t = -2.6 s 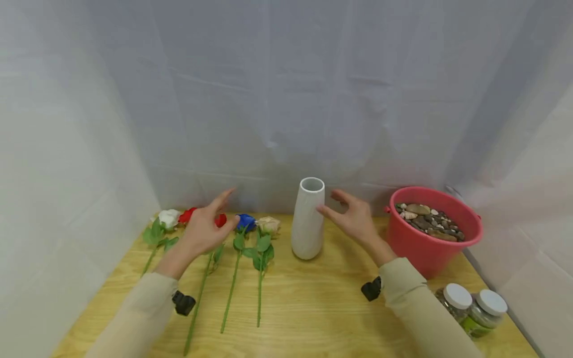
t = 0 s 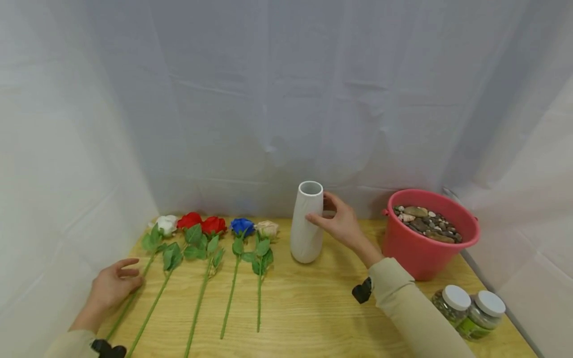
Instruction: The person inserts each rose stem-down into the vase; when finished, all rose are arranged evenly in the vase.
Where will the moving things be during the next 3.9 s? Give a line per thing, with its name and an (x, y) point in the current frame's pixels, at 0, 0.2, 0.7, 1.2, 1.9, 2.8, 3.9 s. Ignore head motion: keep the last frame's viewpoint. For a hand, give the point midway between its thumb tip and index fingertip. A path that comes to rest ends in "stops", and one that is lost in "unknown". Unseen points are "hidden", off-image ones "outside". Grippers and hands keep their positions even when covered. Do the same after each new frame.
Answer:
white rose: (167, 226) (166, 226) (157, 225) (143, 198) (150, 164) (152, 145) (183, 127)
left hand: (139, 264) (139, 265) (138, 264) (144, 245) (184, 212) (210, 177) (244, 153)

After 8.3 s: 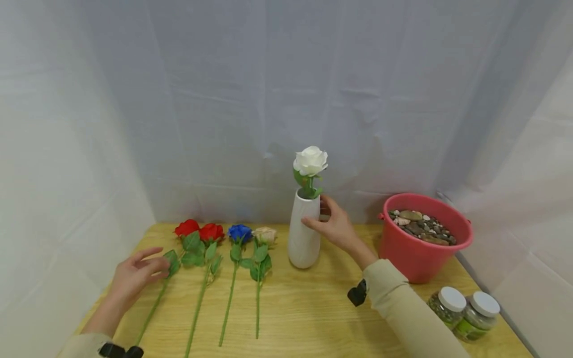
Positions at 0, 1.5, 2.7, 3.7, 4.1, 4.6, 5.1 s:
red rose: (186, 229) (187, 229) (166, 226) (129, 166) (129, 155) (133, 144) (143, 135)
left hand: (163, 252) (162, 274) (153, 269) (161, 218) (175, 200) (194, 179) (213, 163)

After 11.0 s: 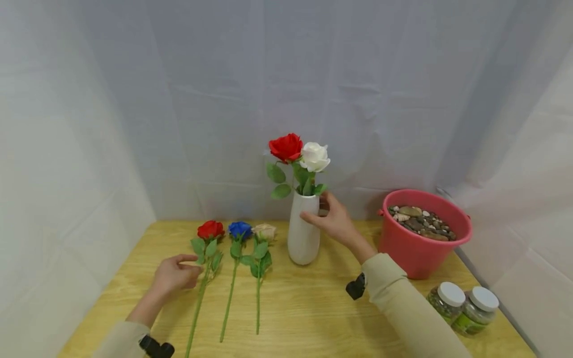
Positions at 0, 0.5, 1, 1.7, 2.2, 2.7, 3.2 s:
red rose: (210, 231) (210, 231) (206, 230) (172, 178) (141, 149) (128, 135) (139, 135)
left hand: (196, 259) (199, 267) (200, 266) (194, 221) (194, 192) (199, 167) (215, 163)

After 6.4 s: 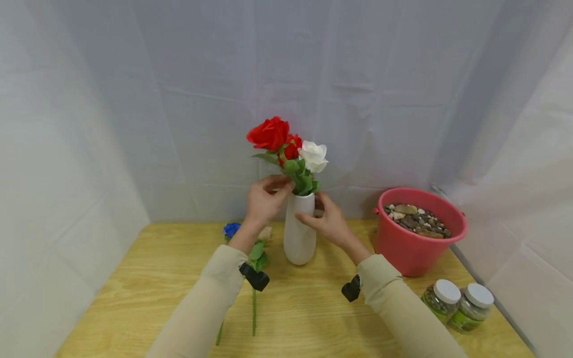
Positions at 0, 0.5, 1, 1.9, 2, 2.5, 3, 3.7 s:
red rose: (269, 134) (278, 138) (284, 141) (290, 152) stops
left hand: (284, 182) (287, 177) (289, 179) (292, 189) (291, 189) (257, 189) (230, 213) (224, 251)

